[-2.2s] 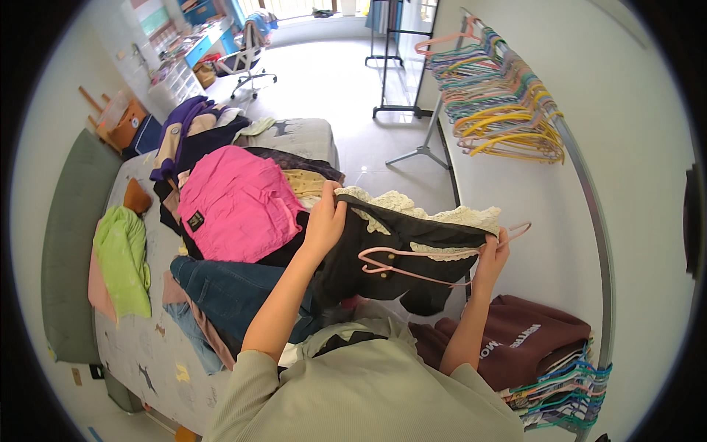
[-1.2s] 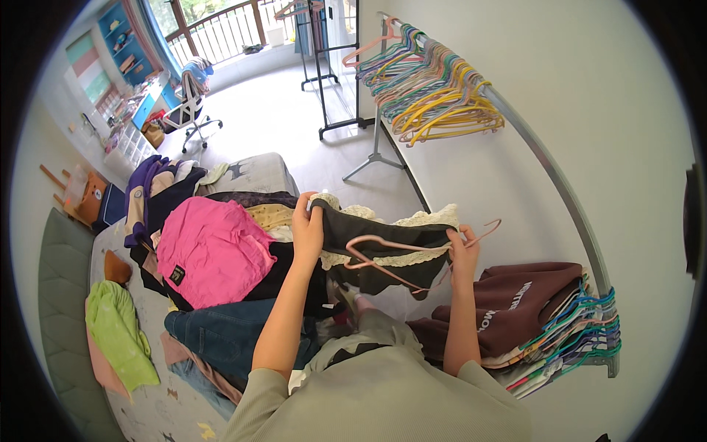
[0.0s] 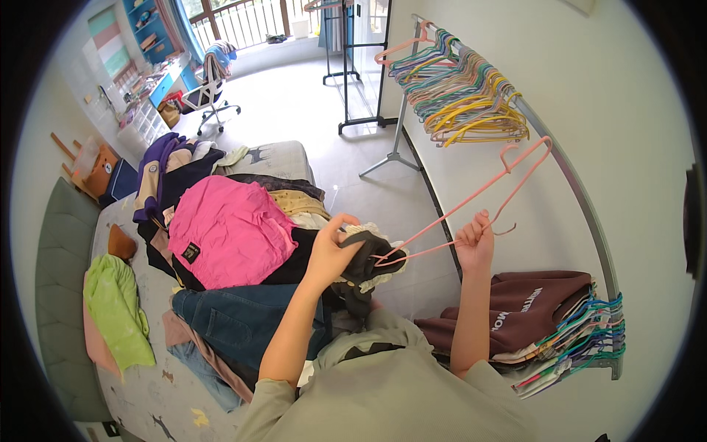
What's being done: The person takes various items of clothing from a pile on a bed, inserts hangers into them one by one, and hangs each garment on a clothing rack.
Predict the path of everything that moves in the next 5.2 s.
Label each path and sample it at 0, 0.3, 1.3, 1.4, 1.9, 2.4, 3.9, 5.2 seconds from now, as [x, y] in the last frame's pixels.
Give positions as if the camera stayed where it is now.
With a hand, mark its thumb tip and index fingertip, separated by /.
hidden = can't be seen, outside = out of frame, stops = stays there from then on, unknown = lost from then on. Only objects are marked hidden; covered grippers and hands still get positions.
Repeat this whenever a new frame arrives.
black top with cream lace trim: [362, 263] [356, 265] [353, 264] [351, 261] [357, 255] [400, 269] [394, 242] [396, 258]
pink wire hanger: [475, 204] [463, 216] [389, 243] [385, 243] [385, 246] [404, 235] [405, 212] [410, 225]
left hand: [361, 237]/[356, 228] [343, 233]/[338, 221] [318, 229]/[319, 212] [307, 225]/[306, 209] [300, 227]/[295, 214] [352, 239]/[344, 235] [334, 250]/[333, 241] [338, 255]/[335, 247]
right hand: [477, 215]/[484, 215] [470, 213]/[476, 213] [412, 233]/[410, 234] [415, 233]/[410, 236] [413, 233]/[406, 233] [414, 222]/[409, 225] [453, 217]/[468, 191] [428, 222]/[431, 220]

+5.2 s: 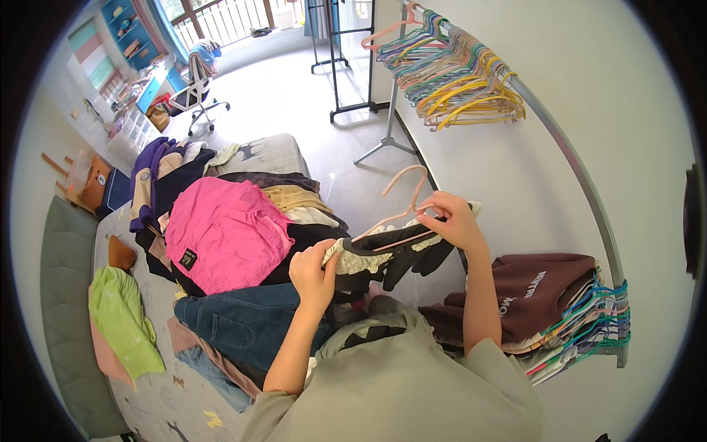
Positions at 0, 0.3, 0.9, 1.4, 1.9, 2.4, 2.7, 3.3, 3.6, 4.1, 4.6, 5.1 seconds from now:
black top with cream lace trim: [395, 252] [401, 243] [405, 247] [405, 224] [417, 233] [431, 238] [439, 246] [496, 270] [513, 259] [516, 272] [509, 282] [512, 281]
pink wire hanger: [409, 217] [424, 206] [431, 198] [443, 185] [447, 197] [482, 207] [492, 219] [525, 270] [555, 267] [580, 274] [574, 284] [572, 290]
left hand: [336, 252]/[332, 244] [334, 247]/[330, 242] [330, 228]/[312, 203] [408, 258]/[410, 242] [413, 268]/[408, 246] [418, 271]/[418, 252] [423, 275]/[422, 259] [459, 321]/[465, 304] [482, 320]/[492, 304] [517, 314]/[525, 300] [509, 324]/[516, 313] [512, 333]/[517, 315]
right hand: [427, 213]/[430, 210] [450, 183]/[463, 195] [458, 180]/[449, 200] [473, 169]/[441, 170] [475, 191]/[452, 172] [491, 226]/[477, 194] [493, 239]/[485, 210] [516, 290]/[518, 268] [546, 290]/[549, 263] [583, 287]/[576, 269] [578, 302]/[572, 283] [558, 318]/[574, 295]

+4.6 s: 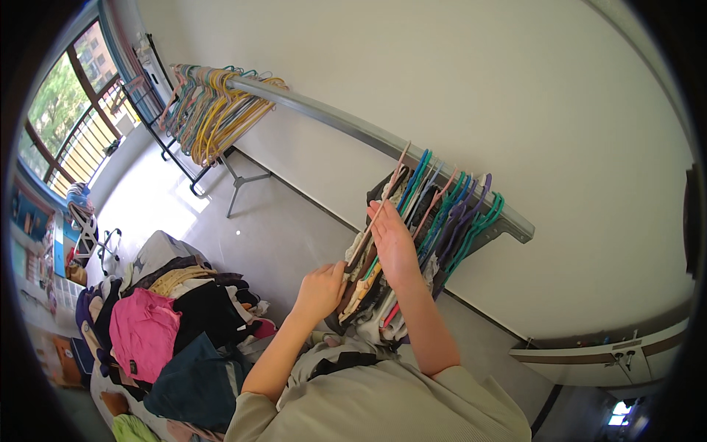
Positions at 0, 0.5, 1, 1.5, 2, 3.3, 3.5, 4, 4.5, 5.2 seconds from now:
black top with cream lace trim: [367, 234] [369, 231] [377, 222] stops
left hand: [344, 281]/[343, 267] [348, 288]/[343, 269] [311, 295]/[317, 281] [232, 265]/[238, 260] [207, 283]/[214, 276] [200, 194]/[197, 181] [202, 180]/[199, 164] [208, 174]/[205, 155] [207, 175]/[208, 154] [200, 168]/[203, 154]
right hand: [383, 216]/[383, 199] [364, 249]/[383, 211] [319, 265]/[334, 222] [250, 254]/[253, 223] [224, 262]/[224, 245] [202, 170]/[210, 149] [208, 164]/[222, 144] [214, 149]/[228, 137] [214, 147]/[225, 138] [206, 145]/[216, 131]

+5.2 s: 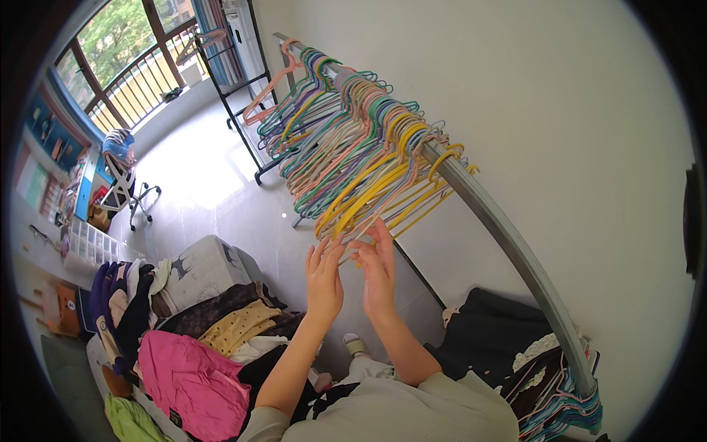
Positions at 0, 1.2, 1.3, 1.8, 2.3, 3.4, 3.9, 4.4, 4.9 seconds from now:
cream wire hanger: [381, 215] [284, 316] [292, 336] [299, 395] [287, 429] [220, 421] [233, 421] [276, 426] [339, 432]
bright pink shorts: [192, 382] [192, 382] [192, 382] [192, 382] [192, 382] [191, 386] [186, 398] [270, 421] [301, 430]
left hand: [334, 265]/[344, 245] [331, 374]/[337, 372] [351, 384]/[353, 380] [324, 431]/[326, 427] outside [202, 425]/[192, 427] [203, 426]/[192, 415] outside outside
right hand: [364, 250]/[377, 219] [285, 345]/[281, 311] [295, 353]/[287, 334] [326, 399]/[324, 403] [296, 427]/[312, 430] [202, 403]/[216, 401] [206, 394]/[222, 397] [242, 393]/[256, 402] [300, 413]/[280, 399]

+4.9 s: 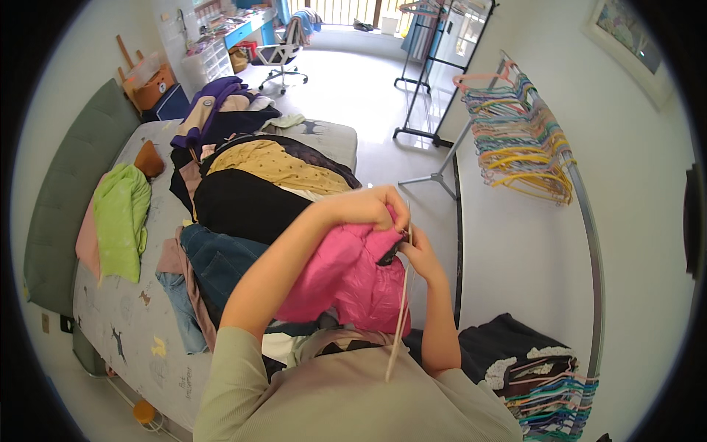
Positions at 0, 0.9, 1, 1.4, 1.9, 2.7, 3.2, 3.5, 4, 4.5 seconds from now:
cream wire hanger: [403, 287] [489, 269] [493, 270] [487, 281] [462, 271] [508, 250] [485, 246] [412, 249] [408, 239] [415, 230]
bright pink shorts: [351, 276] [465, 234] [474, 232] [439, 244] [381, 248] [376, 254] [379, 261] [380, 261] [381, 252] [387, 260]
left hand: [379, 232]/[392, 234] [398, 238]/[409, 229] [399, 235]/[404, 228] [394, 193]/[389, 191] [391, 198]/[380, 202] [366, 234]/[376, 223] [368, 234]/[379, 226] [347, 220]/[358, 211] [339, 211]/[343, 206] [331, 209]/[320, 210]
right hand: [396, 242]/[390, 220] [509, 226]/[519, 230] [519, 231]/[530, 234] [516, 247]/[520, 254] [495, 255]/[484, 251] [527, 251]/[519, 252] [504, 243]/[496, 243] [446, 239]/[437, 244] [426, 227]/[422, 230] [438, 210]/[430, 222]

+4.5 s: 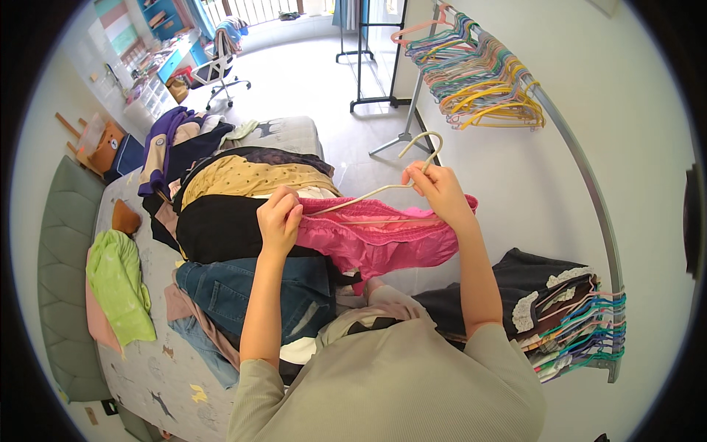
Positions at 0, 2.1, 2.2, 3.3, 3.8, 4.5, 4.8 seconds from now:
cream wire hanger: [395, 197] [280, 190] [278, 187] [305, 201] [422, 175] [507, 182] [524, 193]
bright pink shorts: [378, 234] [283, 248] stops
yellow knit top with dark dots: [245, 178] [245, 178] [245, 178] [257, 176] [369, 178] [467, 190] [499, 193]
left hand: [306, 203]/[295, 208] [226, 209]/[213, 206] [226, 205]/[212, 202] [301, 158]/[303, 140] [356, 191]/[353, 176] [418, 145]/[424, 139] [483, 136]/[487, 129]
right hand: [413, 170]/[408, 184] [301, 152]/[298, 163] [297, 152]/[295, 163] [314, 162]/[311, 160] [451, 152]/[450, 151] [534, 187]/[532, 185] [552, 197]/[551, 200]

